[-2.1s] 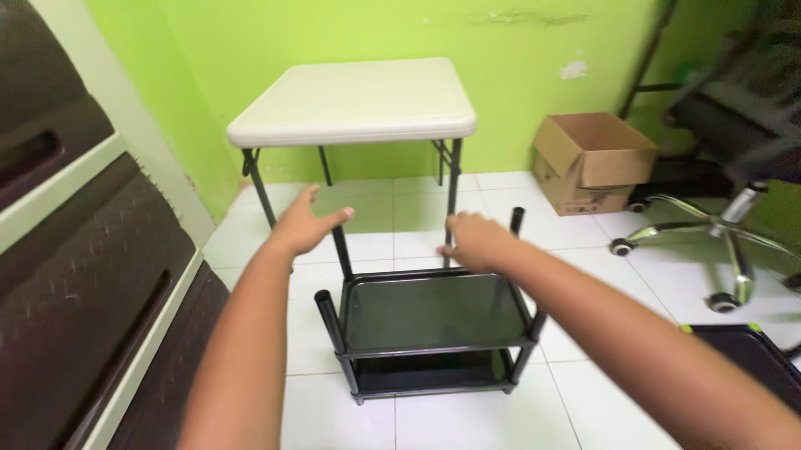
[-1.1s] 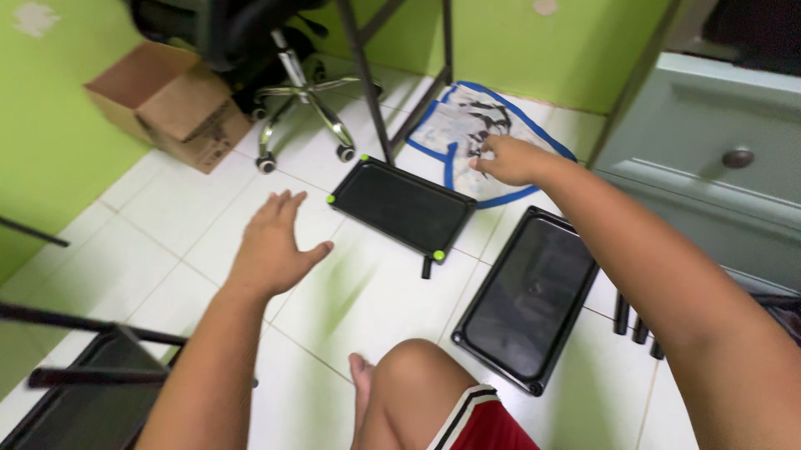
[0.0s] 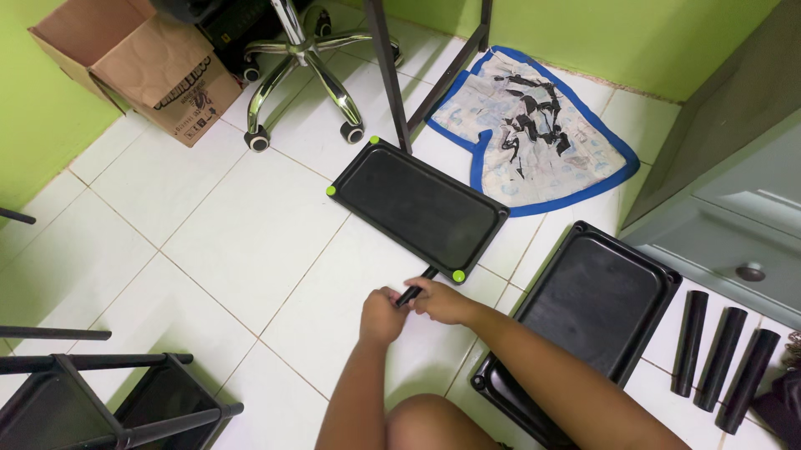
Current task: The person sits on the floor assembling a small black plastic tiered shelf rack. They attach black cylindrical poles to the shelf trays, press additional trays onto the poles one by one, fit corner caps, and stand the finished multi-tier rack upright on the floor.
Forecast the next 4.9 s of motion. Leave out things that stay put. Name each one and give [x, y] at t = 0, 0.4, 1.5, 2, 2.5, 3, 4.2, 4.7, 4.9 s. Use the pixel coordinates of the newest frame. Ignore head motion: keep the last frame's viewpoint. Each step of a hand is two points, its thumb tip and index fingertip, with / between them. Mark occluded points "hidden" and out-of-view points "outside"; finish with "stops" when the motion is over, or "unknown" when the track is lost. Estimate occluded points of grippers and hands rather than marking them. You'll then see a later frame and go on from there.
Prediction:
black plastic pole: [412, 291] [391, 286] outside outside [243, 345] [402, 312] [385, 318] stops
plain black shelf tray: [581, 330] [581, 330] [581, 330] [581, 330] [581, 330] [581, 330] [557, 367] [553, 340] [529, 265]
left hand: [410, 307]/[398, 303] [365, 305]/[356, 298] outside outside [218, 391]/[203, 385] [391, 343]/[373, 335] [457, 381]/[446, 355] [452, 362]/[438, 341] [415, 299]/[392, 282]
right hand: [413, 304]/[408, 286] [414, 276]/[425, 260] outside outside [314, 270]/[316, 262] [427, 295]/[439, 286] [561, 247]/[577, 243] [571, 198]/[583, 199] [605, 112]/[614, 124]

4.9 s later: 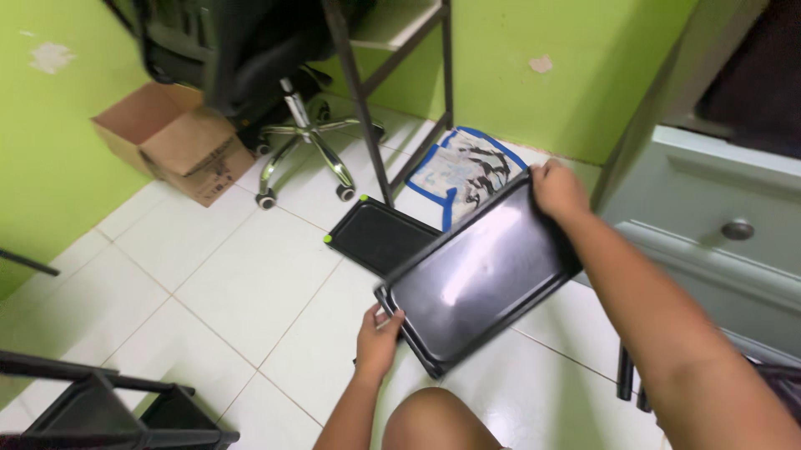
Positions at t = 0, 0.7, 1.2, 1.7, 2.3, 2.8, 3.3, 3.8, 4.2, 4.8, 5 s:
plain black shelf tray: [482, 271] outside outside outside outside outside outside outside outside outside outside
left hand: [401, 315]/[383, 305] outside outside outside outside outside outside outside outside outside outside
right hand: [534, 167]/[544, 176] [309, 167]/[300, 137] [79, 234]/[60, 202] [0, 314]/[4, 277] outside outside [10, 348]/[2, 315] outside/[3, 330] outside/[31, 365] [24, 362]/[60, 340] [24, 362]/[61, 336]

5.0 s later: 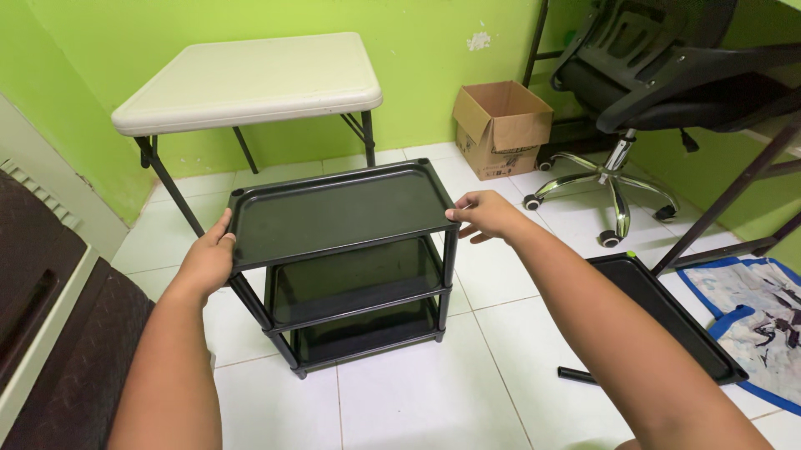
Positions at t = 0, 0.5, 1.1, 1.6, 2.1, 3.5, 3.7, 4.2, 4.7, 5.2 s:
plain black shelf tray: [340, 212] [350, 209] [353, 207] [349, 209] [351, 217] [355, 220] [354, 222] [355, 214] [352, 211] [345, 214]
left hand: [230, 236]/[228, 210] [258, 218]/[237, 196] [258, 191]/[239, 184] [245, 187]/[245, 198] [243, 192]/[247, 203] [280, 187]/[256, 181] [272, 180]/[252, 184] [254, 158]/[216, 138] [265, 192]/[214, 172] [263, 188]/[202, 170]
right hand: [446, 214]/[454, 214] [430, 157]/[429, 148] [429, 155]/[429, 160] [428, 155]/[428, 161] [426, 158]/[427, 164] [397, 164]/[412, 162] [396, 150]/[410, 148] [400, 140]/[412, 127] [412, 175]/[430, 145] [405, 199]/[425, 168]

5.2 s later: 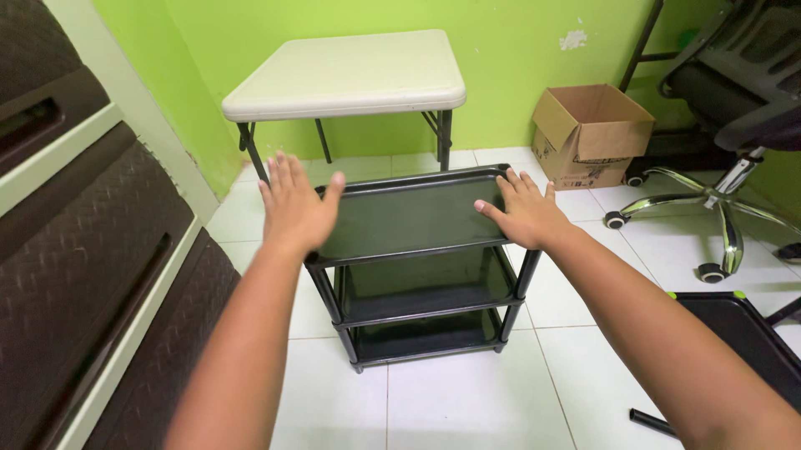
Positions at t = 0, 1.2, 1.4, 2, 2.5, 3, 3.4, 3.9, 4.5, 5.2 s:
plain black shelf tray: [416, 216] [414, 219] [410, 219] [415, 223] [416, 225] [419, 221] [414, 223] [402, 222] [378, 222] [378, 222]
black shelf tray with green corner caps: [741, 352] [741, 352] [741, 352] [741, 352] [741, 352] [741, 352] [741, 352] [741, 352] [741, 352] [728, 401]
left hand: [340, 183]/[287, 161] [345, 215]/[295, 199] [345, 205]/[300, 184] [388, 240]/[359, 202] [355, 220]/[339, 194] [338, 215]/[310, 194] [349, 231]/[310, 203] [340, 222]/[322, 206] [586, 322]/[595, 291] [639, 368]/[625, 335]
right hand: [480, 207]/[504, 176] [473, 208]/[502, 177] [470, 212]/[498, 179] [469, 212]/[491, 173] [505, 202]/[501, 170] [487, 191]/[498, 166] [489, 206]/[512, 179] [509, 223]/[528, 199] [742, 328]/[751, 319] outside

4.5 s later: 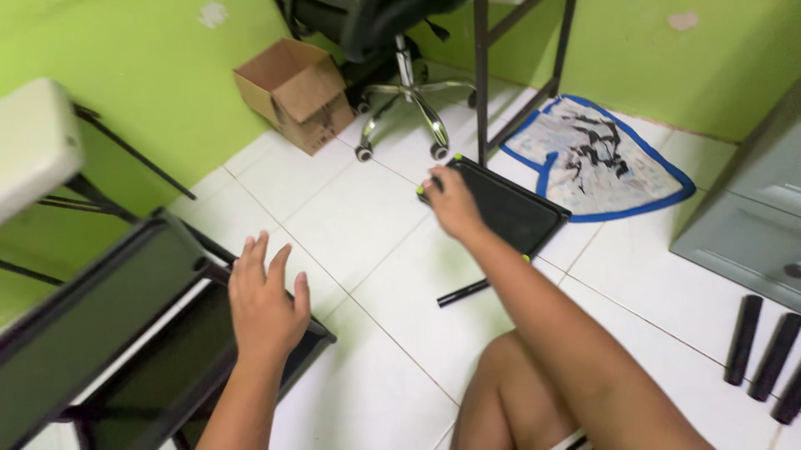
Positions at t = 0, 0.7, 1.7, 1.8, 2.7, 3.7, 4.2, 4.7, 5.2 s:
black shelf tray with green corner caps: [496, 207] [491, 217] [500, 215] [498, 216] [412, 148] [305, 229] [376, 339] [371, 345] [352, 329]
left hand: [299, 274]/[285, 246] [417, 248]/[399, 232] [442, 217]/[411, 206] [442, 219]/[410, 208] [288, 181]/[280, 171] [225, 342]/[187, 310] [357, 419]/[329, 418] [355, 422]/[324, 428] [430, 334]/[414, 324]
right hand: [426, 182]/[432, 170] [548, 241]/[555, 252] [556, 241]/[552, 248] [555, 235]/[551, 242] [559, 130]/[530, 136] [432, 170]/[420, 157] [434, 274]/[432, 264] [443, 274]/[444, 269] [488, 261]/[506, 257]

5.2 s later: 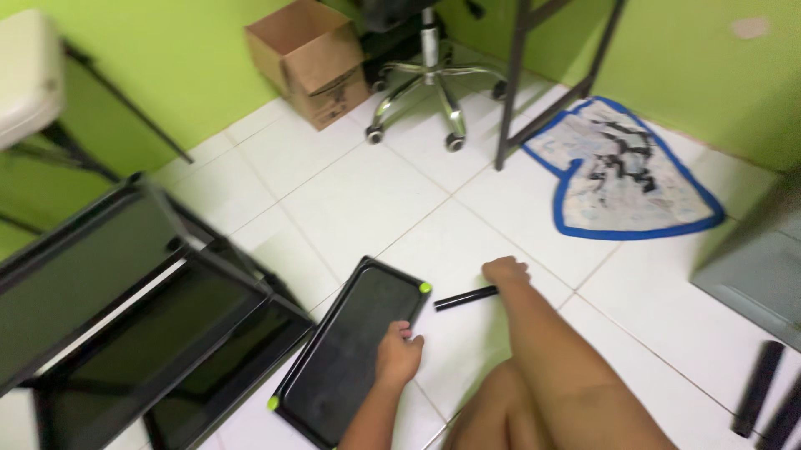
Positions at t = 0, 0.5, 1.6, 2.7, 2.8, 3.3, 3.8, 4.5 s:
black plastic pole: [473, 296] [460, 283] outside outside outside outside outside outside
left hand: [420, 340]/[404, 327] [448, 314]/[424, 294] outside outside outside outside outside outside
right hand: [490, 269]/[510, 267] [486, 259]/[493, 262] outside outside outside outside outside outside

